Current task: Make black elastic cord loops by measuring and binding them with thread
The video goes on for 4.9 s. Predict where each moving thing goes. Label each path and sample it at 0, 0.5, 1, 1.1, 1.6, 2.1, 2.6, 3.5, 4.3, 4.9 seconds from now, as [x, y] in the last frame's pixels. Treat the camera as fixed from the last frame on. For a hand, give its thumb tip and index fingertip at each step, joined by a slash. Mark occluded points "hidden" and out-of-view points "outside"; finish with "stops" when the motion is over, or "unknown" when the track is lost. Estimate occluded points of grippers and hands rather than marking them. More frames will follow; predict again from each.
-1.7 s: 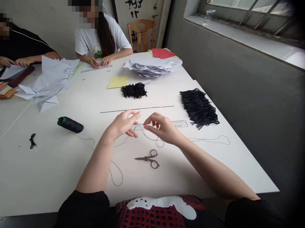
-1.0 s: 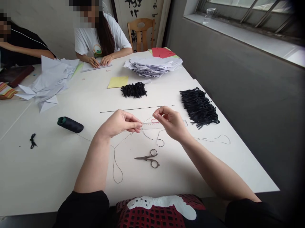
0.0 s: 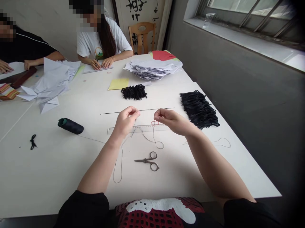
thin black sewing thread: [153, 125] [153, 123] [155, 124] [155, 127] [147, 126] [147, 126] [144, 132] [147, 133] stops
left hand: [141, 113]/[139, 115] [150, 111]/[151, 112] [154, 114]/[155, 114] [154, 113]/[154, 114] [150, 113]/[151, 114] [152, 114]/[153, 114] [151, 114]/[152, 116] [154, 117]/[153, 122] [159, 120]/[160, 123] [158, 120]/[157, 124]
right hand: [154, 116]/[156, 121] [152, 112]/[154, 117] [153, 109]/[154, 115] [153, 108]/[154, 115] [152, 110]/[150, 113] [152, 112]/[151, 116] [152, 114]/[151, 117] [159, 115]/[156, 117] [157, 117]/[158, 121] [160, 111]/[156, 116]

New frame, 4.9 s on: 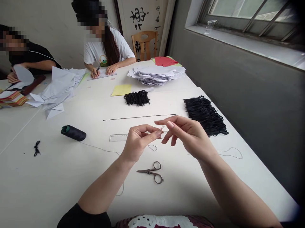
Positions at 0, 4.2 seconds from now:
thin black sewing thread: [152, 146] [164, 160]
left hand: [162, 130]/[161, 134] [67, 138]/[42, 139]
right hand: [165, 123]/[159, 126] [199, 101]/[194, 108]

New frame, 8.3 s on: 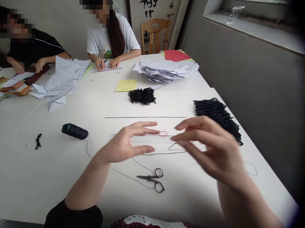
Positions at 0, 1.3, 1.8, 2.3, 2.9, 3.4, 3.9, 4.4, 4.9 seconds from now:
small metal scissors: [153, 179] [153, 179] [153, 179] [153, 179] [153, 179] [163, 178] [171, 172] [163, 169] [163, 168]
thin black sewing thread: [171, 147] [172, 143] [170, 146] [160, 150] [142, 152] [141, 151] [143, 154] stops
left hand: [154, 147]/[159, 134] [146, 154]/[145, 157] [143, 157]/[142, 158] [133, 140]/[128, 140] [148, 128]/[149, 131] [149, 130]/[150, 133] [157, 138]/[157, 144] [158, 143]/[157, 148] [158, 142]/[157, 147]

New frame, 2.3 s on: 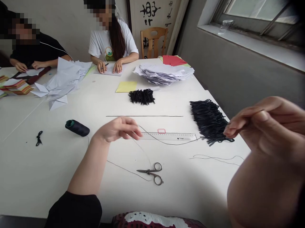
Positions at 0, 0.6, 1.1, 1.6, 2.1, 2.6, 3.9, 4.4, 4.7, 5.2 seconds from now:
small metal scissors: [152, 173] [152, 173] [162, 172] [169, 159] [163, 158] [163, 158] [167, 172] stops
thin black sewing thread: [160, 141] [144, 144] [143, 142] [144, 145] [143, 147] [143, 147] [134, 150] [151, 144] [151, 147] [150, 143]
left hand: [136, 131]/[131, 132] [149, 122]/[150, 125] [150, 123]/[151, 127] [157, 131]/[157, 136] [158, 135]/[157, 140] [158, 135]/[157, 139] [146, 130]/[141, 134] [160, 131]/[161, 132] [160, 126]/[165, 133] [158, 125]/[157, 130]

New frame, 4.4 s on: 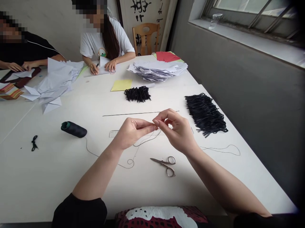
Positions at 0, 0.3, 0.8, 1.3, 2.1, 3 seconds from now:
thin black sewing thread: [149, 138] [149, 142] [148, 138] [149, 138] [157, 121] [157, 126]
left hand: [156, 125]/[158, 126] [156, 120]/[161, 127] [154, 120]/[154, 125] [154, 119]/[154, 123] [157, 120]/[158, 123] [160, 124]/[160, 125]
right hand: [154, 120]/[155, 124] [158, 120]/[160, 125] [169, 123]/[168, 123] [164, 126]/[163, 129] [162, 117]/[159, 117] [157, 123]/[156, 125]

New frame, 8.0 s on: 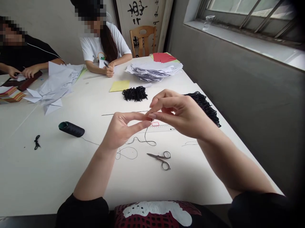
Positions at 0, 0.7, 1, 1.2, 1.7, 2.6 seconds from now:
thin black sewing thread: [146, 132] [164, 112] [172, 114] [161, 127] [149, 130] [157, 120]
left hand: [152, 122]/[154, 117] [153, 130]/[152, 134] [150, 131]/[149, 135] [148, 128]/[147, 133] [146, 124]/[144, 128] [153, 130]/[152, 135]
right hand: [147, 115]/[149, 117] [197, 83]/[196, 89] unknown

